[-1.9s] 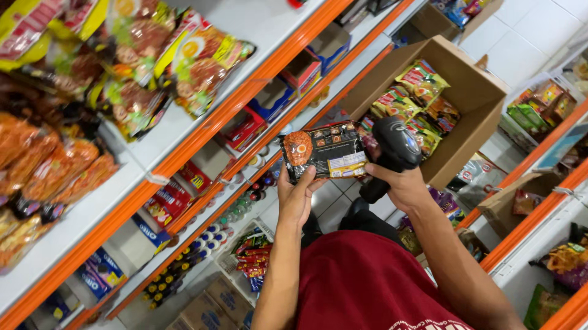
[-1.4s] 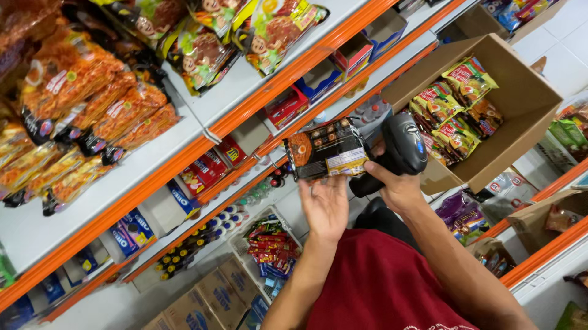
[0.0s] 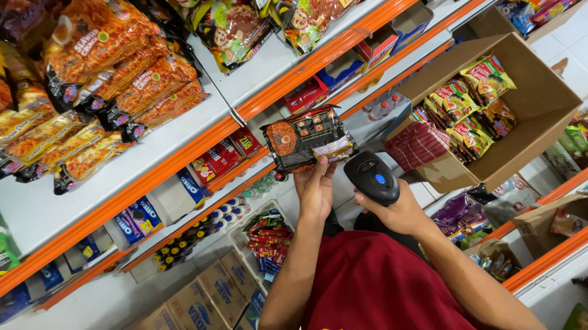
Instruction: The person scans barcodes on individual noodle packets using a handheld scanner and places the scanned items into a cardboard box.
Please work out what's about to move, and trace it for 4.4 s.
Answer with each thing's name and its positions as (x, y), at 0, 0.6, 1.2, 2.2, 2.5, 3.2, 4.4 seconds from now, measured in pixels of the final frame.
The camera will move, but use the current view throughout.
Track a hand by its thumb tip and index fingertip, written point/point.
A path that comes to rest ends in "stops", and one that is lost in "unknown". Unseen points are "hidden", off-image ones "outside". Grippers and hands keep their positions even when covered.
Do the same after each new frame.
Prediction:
black handheld barcode scanner: (372, 179) (351, 142) (255, 81) (135, 66) (115, 51) (93, 94) (493, 154)
black and orange noodle packet: (308, 140) (283, 166) (198, 146) (105, 65) (67, 53) (59, 12) hidden
left hand: (323, 160)/(308, 146) (280, 173)/(265, 167) (191, 182)/(171, 161) (143, 116)/(107, 109) (138, 116)/(90, 91) (150, 113)/(111, 95) (460, 156)/(462, 133)
right hand: (357, 199)/(358, 192) (336, 164)/(325, 135) (230, 124)/(229, 83) (157, 64)/(113, 15) (140, 51)/outside (143, 105)/(45, 44) (476, 163)/(474, 161)

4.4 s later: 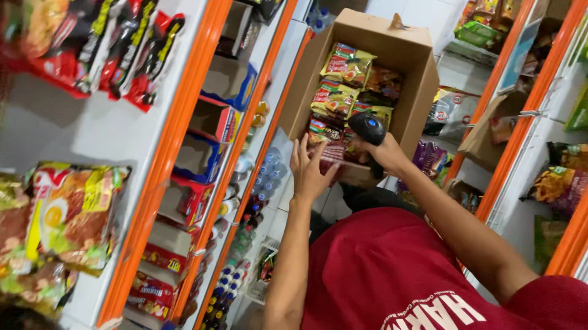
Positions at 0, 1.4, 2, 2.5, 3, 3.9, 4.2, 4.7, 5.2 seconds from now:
black handheld barcode scanner: (367, 129) (371, 108) (352, 100) (368, 98) (387, 88) (362, 99) (363, 96) (360, 111) (343, 145)
red and white Mi Kuah noodle packet: (325, 131) (344, 118) (312, 123) (328, 115) (350, 92) (315, 129) (314, 131) (300, 122) (298, 121)
left hand: (332, 163)/(322, 144) (357, 144)/(341, 110) (316, 140)/(310, 136) (317, 143)/(310, 134) (332, 121)/(326, 122) (315, 142)/(302, 129) (314, 150)/(300, 136) (307, 141)/(291, 131) (306, 141)/(282, 129)
right hand: (359, 146)/(358, 143) (376, 127)/(358, 117) (341, 117)/(337, 103) (350, 114)/(356, 101) (372, 99)/(373, 94) (348, 122)/(350, 110) (347, 123)/(350, 107) (350, 130)/(348, 121) (342, 164)/(334, 139)

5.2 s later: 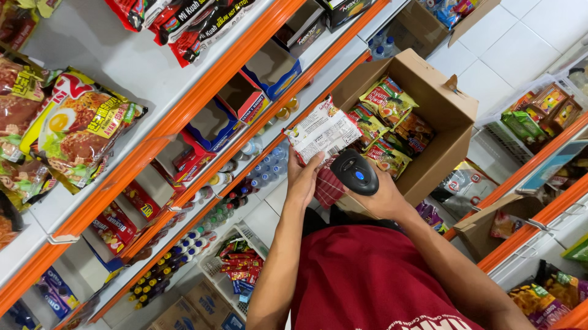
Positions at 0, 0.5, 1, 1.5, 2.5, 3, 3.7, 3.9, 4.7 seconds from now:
black handheld barcode scanner: (355, 173) (379, 145) (357, 110) (329, 57) (172, 29) (277, 98) (422, 175) (426, 173) (421, 164)
red and white Mi Kuah noodle packet: (322, 132) (321, 137) (323, 147) (229, 62) outside outside hidden hidden hidden
red checkered cloth: (329, 186) (329, 186) (329, 186) (329, 186) (329, 186) (329, 186) (355, 184) (356, 191) (356, 196)
left hand: (321, 154)/(304, 133) (321, 156)/(300, 140) (290, 163)/(256, 136) (203, 103)/(170, 72) (179, 47)/(113, 13) (199, 81)/(141, 61) (362, 199)/(353, 181) (366, 201)/(356, 185) (378, 175)/(372, 151)
right hand: (345, 190)/(348, 164) (361, 161)/(361, 147) (347, 141)/(340, 105) (290, 91)/(299, 58) (190, 47)/outside (280, 100)/(266, 63) (410, 182)/(408, 179) (415, 180)/(412, 174) (417, 171)/(410, 174)

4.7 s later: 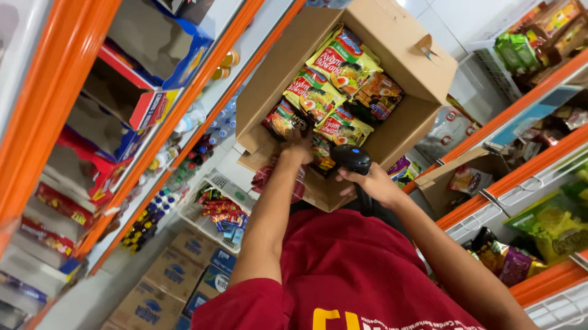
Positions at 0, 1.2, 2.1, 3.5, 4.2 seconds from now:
black handheld barcode scanner: (351, 160) (365, 134) (338, 151) (305, 210) (249, 238)
red and white Mi Kuah noodle packet: (286, 120) (293, 117) (291, 145) (279, 182) (223, 149)
left hand: (319, 156)/(313, 126) (296, 119)/(281, 127) (253, 171)/(263, 162) (238, 252)/(244, 231) (187, 228)/(188, 205)
right hand: (344, 173)/(340, 172) (358, 148)/(355, 144) (324, 169)/(326, 157) (286, 229)/(292, 215) (242, 258)/(248, 237)

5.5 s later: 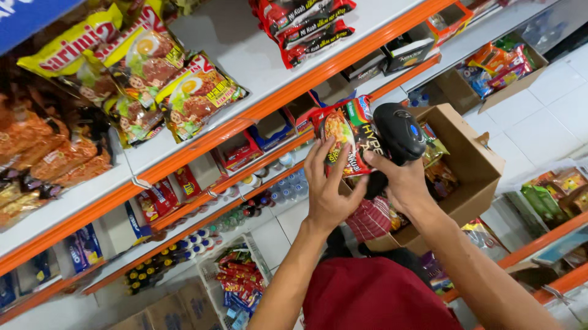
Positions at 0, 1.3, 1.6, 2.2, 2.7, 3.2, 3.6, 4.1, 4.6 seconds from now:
black handheld barcode scanner: (397, 136) outside outside outside outside outside outside (407, 55) (421, 175)
red and white Mi Kuah noodle packet: (347, 138) outside outside outside outside outside outside outside outside
left hand: (354, 174)/(344, 144) (302, 32)/outside (300, 17)/outside (302, 23)/outside (305, 30)/outside (299, 18)/(283, 0) (305, 24)/outside (311, 92)/(292, 78) (399, 178)/(400, 161)
right hand: (370, 157)/(383, 124) outside outside outside (347, 6)/outside outside (352, 0)/outside (378, 69)/(389, 58) (409, 183)/(414, 179)

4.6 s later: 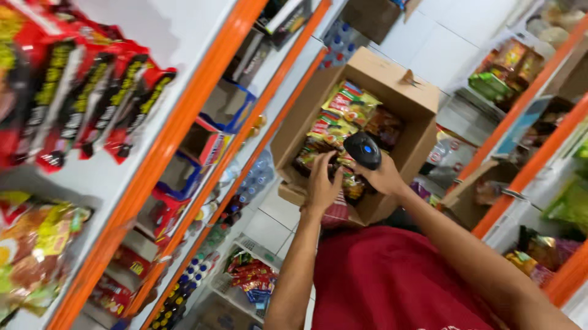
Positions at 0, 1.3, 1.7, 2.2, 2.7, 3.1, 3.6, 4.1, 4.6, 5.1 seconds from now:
black handheld barcode scanner: (362, 150) (441, 118) (411, 125) (347, 176) (329, 191) (309, 239) (320, 233) (324, 210) (304, 202) (312, 218)
black and orange noodle packet: (384, 127) (379, 137) (347, 157) (308, 200) (274, 211) (265, 210) (256, 212) (266, 212) (267, 210) (246, 207)
left hand: (339, 169)/(333, 152) (371, 149)/(361, 147) (323, 172)/(319, 162) (285, 213)/(287, 202) (281, 225)/(263, 206) (273, 225)/(259, 207) (262, 227)/(248, 210) (268, 227)/(255, 208) (274, 220)/(268, 206) (263, 215)/(255, 214)
right hand: (353, 165)/(357, 156) (427, 119)/(419, 115) (406, 123)/(400, 127) (339, 183)/(335, 179) (323, 207)/(323, 197) (307, 257)/(308, 230) (317, 254)/(318, 238) (312, 232)/(314, 222) (293, 226)/(296, 212) (306, 236)/(305, 227)

